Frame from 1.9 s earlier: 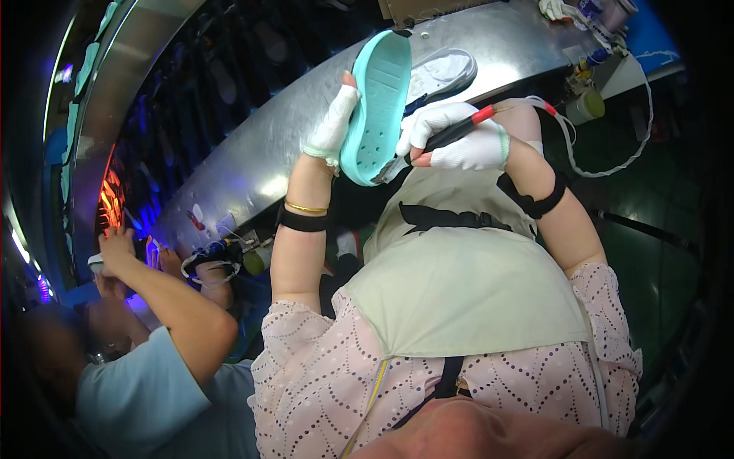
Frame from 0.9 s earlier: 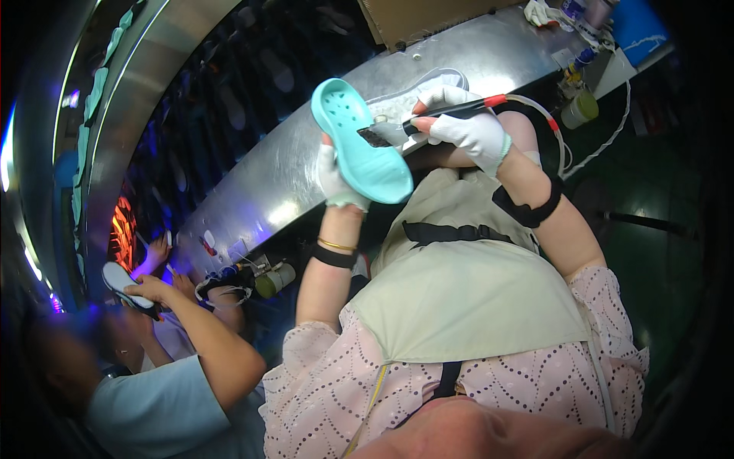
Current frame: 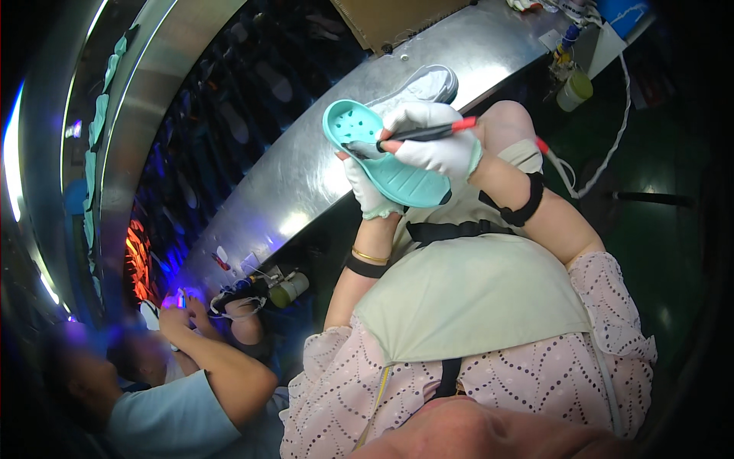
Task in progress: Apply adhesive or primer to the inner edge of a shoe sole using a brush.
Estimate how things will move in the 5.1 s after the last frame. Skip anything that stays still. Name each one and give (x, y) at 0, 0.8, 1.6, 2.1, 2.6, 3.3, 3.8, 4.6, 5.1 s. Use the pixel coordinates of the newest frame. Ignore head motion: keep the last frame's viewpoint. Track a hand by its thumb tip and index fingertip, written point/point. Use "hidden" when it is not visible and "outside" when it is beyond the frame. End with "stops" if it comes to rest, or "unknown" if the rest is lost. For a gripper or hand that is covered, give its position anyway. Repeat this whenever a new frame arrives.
black and red glue brush with hose: (413, 137) (416, 158) (414, 152) (411, 155) (415, 148) (407, 164) (419, 145) (395, 179) (386, 148)
turquoise shoe sole: (384, 157) (347, 144) (342, 112) (354, 111) (349, 109) (388, 119) (380, 140) (344, 122) (348, 131)
left hand: (337, 152)/(372, 126) (304, 148)/(338, 113) (303, 140)/(340, 99) (304, 129)/(356, 100) (301, 124)/(353, 99) (339, 111)/(366, 109) (358, 111)/(378, 115) (312, 149)/(345, 117) (313, 154)/(352, 131)
right hand: (389, 153)/(386, 137) (398, 173)/(395, 162) (390, 162)/(392, 155) (387, 171)/(387, 161) (395, 153)/(395, 150) (393, 187)/(386, 172) (416, 174)/(403, 161) (372, 186)/(374, 177) (368, 150)/(364, 148)

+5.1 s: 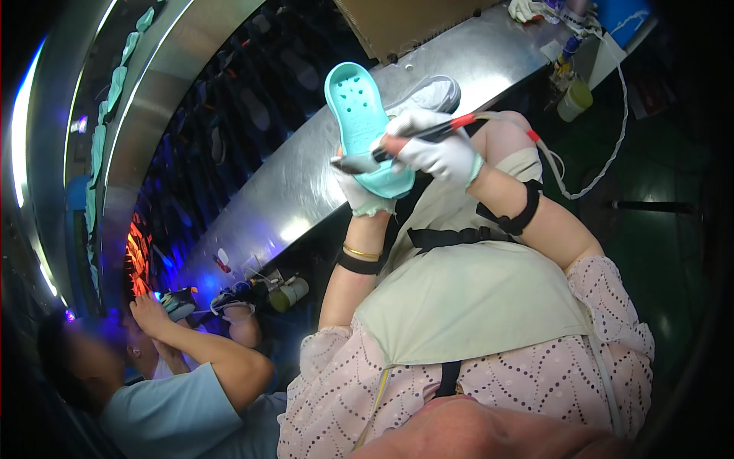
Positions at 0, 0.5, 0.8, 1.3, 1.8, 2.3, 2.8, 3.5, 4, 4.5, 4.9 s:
black and red glue brush with hose: (407, 141) (422, 132) (429, 116) (466, 124) (484, 112) (451, 106) (453, 118) (446, 121) (452, 126) (415, 131) (410, 151)
turquoise shoe sole: (366, 129) (364, 139) (362, 138) (284, 102) outside outside outside hidden hidden hidden hidden
turquoise shoe sole: hidden hidden hidden hidden (109, 93) (109, 93) (109, 93) (143, 136) (391, 204) (404, 187) (397, 187)
left hand: (332, 148)/(372, 126) (329, 155)/(358, 132) (326, 149)/(363, 127) (224, 122)/(290, 78) outside (121, 103)/(119, 88) (137, 106)/(120, 90) (84, 196)/(93, 196) (328, 173)/(382, 144) (343, 169)/(380, 138) (340, 164)/(370, 138)
right hand: (389, 142)/(386, 141) (406, 143)/(403, 134) (416, 130)/(411, 113) (435, 132)/(429, 115) (463, 122)/(468, 104) (440, 117)/(439, 104) (445, 131)/(441, 114) (436, 131)/(432, 118) (440, 128)/(436, 119) (395, 143)/(392, 130) (389, 159)/(382, 134)

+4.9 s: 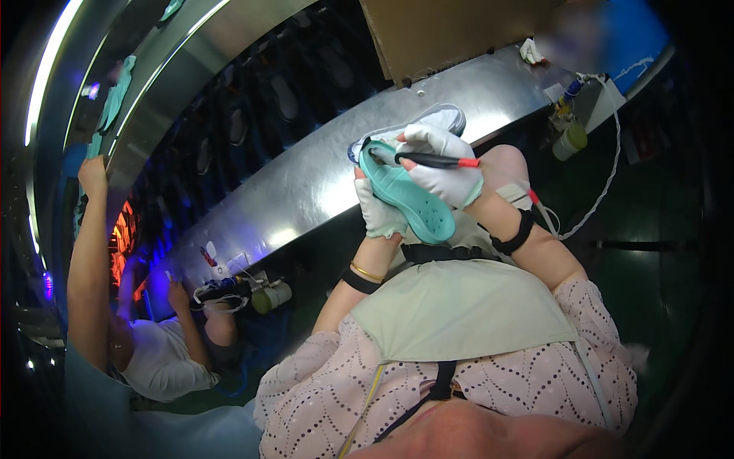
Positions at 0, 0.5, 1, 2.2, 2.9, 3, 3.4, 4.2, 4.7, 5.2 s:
black and red glue brush with hose: (424, 160) (417, 182) (444, 189) (430, 182) (429, 176) (429, 177) (440, 152) (427, 159) (434, 172) (424, 184)
turquoise shoe sole: (405, 193) (398, 202) (395, 203) (358, 147) (385, 161) (381, 158) (359, 139) (401, 181) (381, 167) (366, 156)
left hand: (354, 164)/(385, 144) (352, 165)/(384, 145) (348, 183)/(397, 170) (306, 156)/(371, 126) (370, 130)/(394, 143) (368, 129)/(392, 143) (339, 127)/(357, 118) (361, 159)/(395, 145) (336, 156)/(375, 141) (322, 149)/(366, 133)
right hand: (405, 164)/(401, 141) (398, 179)/(393, 158) (426, 197)/(423, 190) (411, 195)/(409, 180) (412, 199)/(412, 193) (414, 193)/(412, 188) (422, 174)/(420, 168) (404, 163)/(403, 151) (416, 185)/(412, 172) (405, 194)/(404, 185)

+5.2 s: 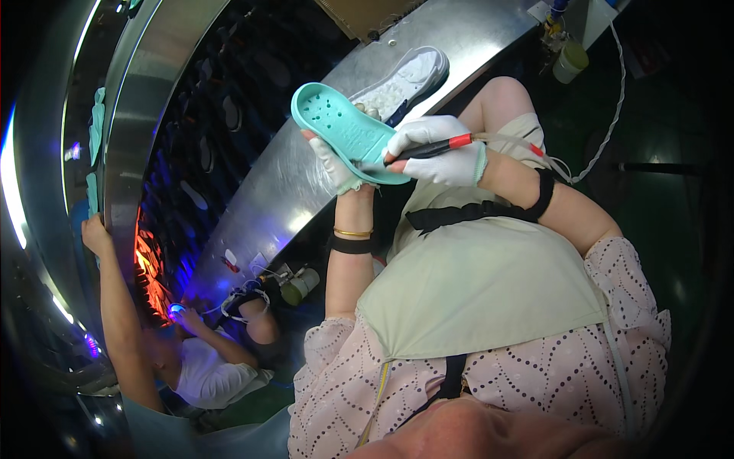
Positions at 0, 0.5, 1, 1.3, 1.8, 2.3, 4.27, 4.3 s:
black and red glue brush with hose: (419, 151) (419, 139) (424, 119) (419, 124) (426, 122) (418, 119) (402, 51) (401, 67)
turquoise shoe sole: (347, 133) (345, 102) (346, 101) (342, 100) (352, 91) (372, 93) (354, 109) (353, 108)
left hand: (297, 140)/(342, 106) (313, 131)/(344, 91) (314, 130)/(343, 87) (305, 129)/(338, 87) (305, 115)/(351, 80) (324, 103)/(361, 89) (315, 124)/(364, 92) (313, 124)/(361, 92)
right hand: (399, 167)/(395, 158) (397, 151)/(396, 143) (396, 130)/(396, 126) (391, 139)/(391, 134) (400, 127)/(401, 126) (400, 143)/(392, 126) (381, 64)/(380, 54) (380, 78)/(380, 67)

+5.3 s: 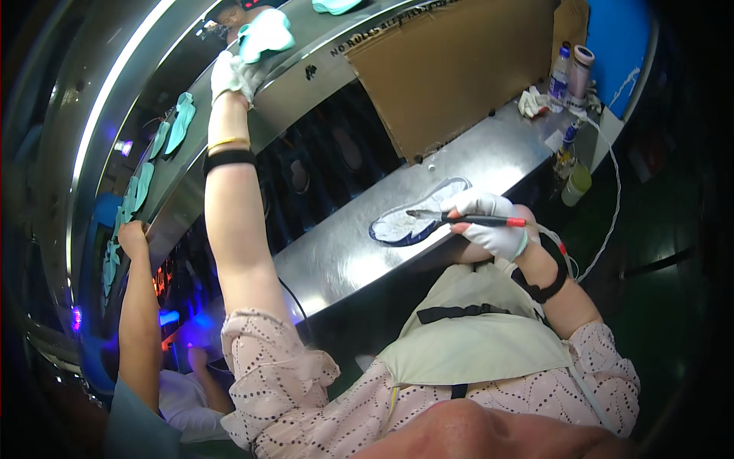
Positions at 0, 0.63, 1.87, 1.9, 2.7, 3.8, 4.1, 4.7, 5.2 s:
black and red glue brush with hose: (473, 219) (460, 216) (468, 223) (464, 224) (437, 237) (447, 272) (447, 265) (445, 269) (442, 253)
turquoise shoe sole: (264, 34) (283, 35) hidden hidden hidden hidden hidden hidden hidden
turquoise shoe sole: (179, 125) (177, 126) (397, 290) (397, 288) (423, 268) (390, 250) (375, 244) (396, 242) (410, 241)
left hand: (227, 52)/(243, 51) (166, 159)/(170, 149) (349, 253)/(405, 236) (350, 252)/(404, 237) (371, 247)/(403, 224) (360, 262)/(404, 231) (339, 261)/(387, 221) (354, 238)/(412, 220) (395, 219)/(416, 220)
right hand: (458, 231)/(456, 219) (447, 225)/(446, 214) (454, 230)/(454, 220) (450, 232)/(450, 222) (420, 243)/(416, 224) (434, 277)/(430, 271) (427, 273)/(426, 266) (436, 292)/(431, 282) (428, 274)/(427, 266)

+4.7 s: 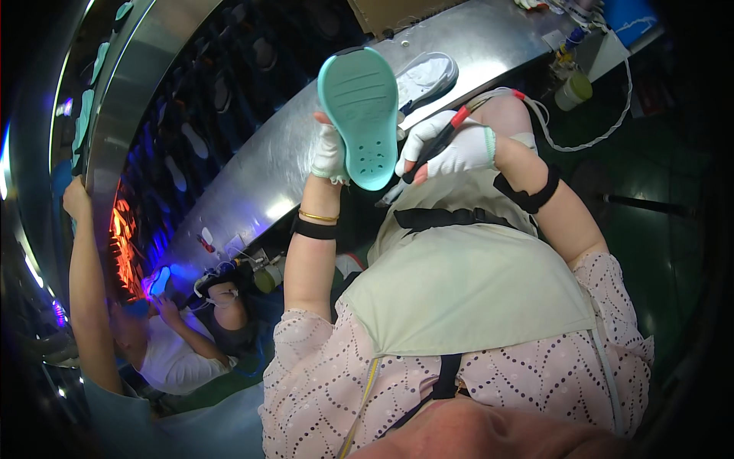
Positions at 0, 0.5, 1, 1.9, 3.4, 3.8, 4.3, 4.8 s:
black and red glue brush with hose: (429, 154) (424, 134) (439, 93) (422, 117) (429, 115) (430, 110) (428, 119) (423, 107)
turquoise shoe sole: (362, 117) (382, 118) (319, 128) (382, 136) (356, 85) (363, 80) (378, 77) (393, 101)
left hand: (307, 119)/(382, 94) (361, 93)/(387, 96) (270, 105)/(321, 94) (331, 123)/(372, 99) (317, 110)/(352, 74) (313, 99)/(361, 69) (320, 76)/(374, 66) (362, 72)/(387, 88)
right hand: (418, 183)/(412, 170) (407, 160)/(405, 150) (425, 104)/(414, 89) (400, 123)/(394, 113) (401, 124)/(403, 119) (405, 118)/(405, 111) (410, 135)/(401, 117) (411, 138)/(406, 126)

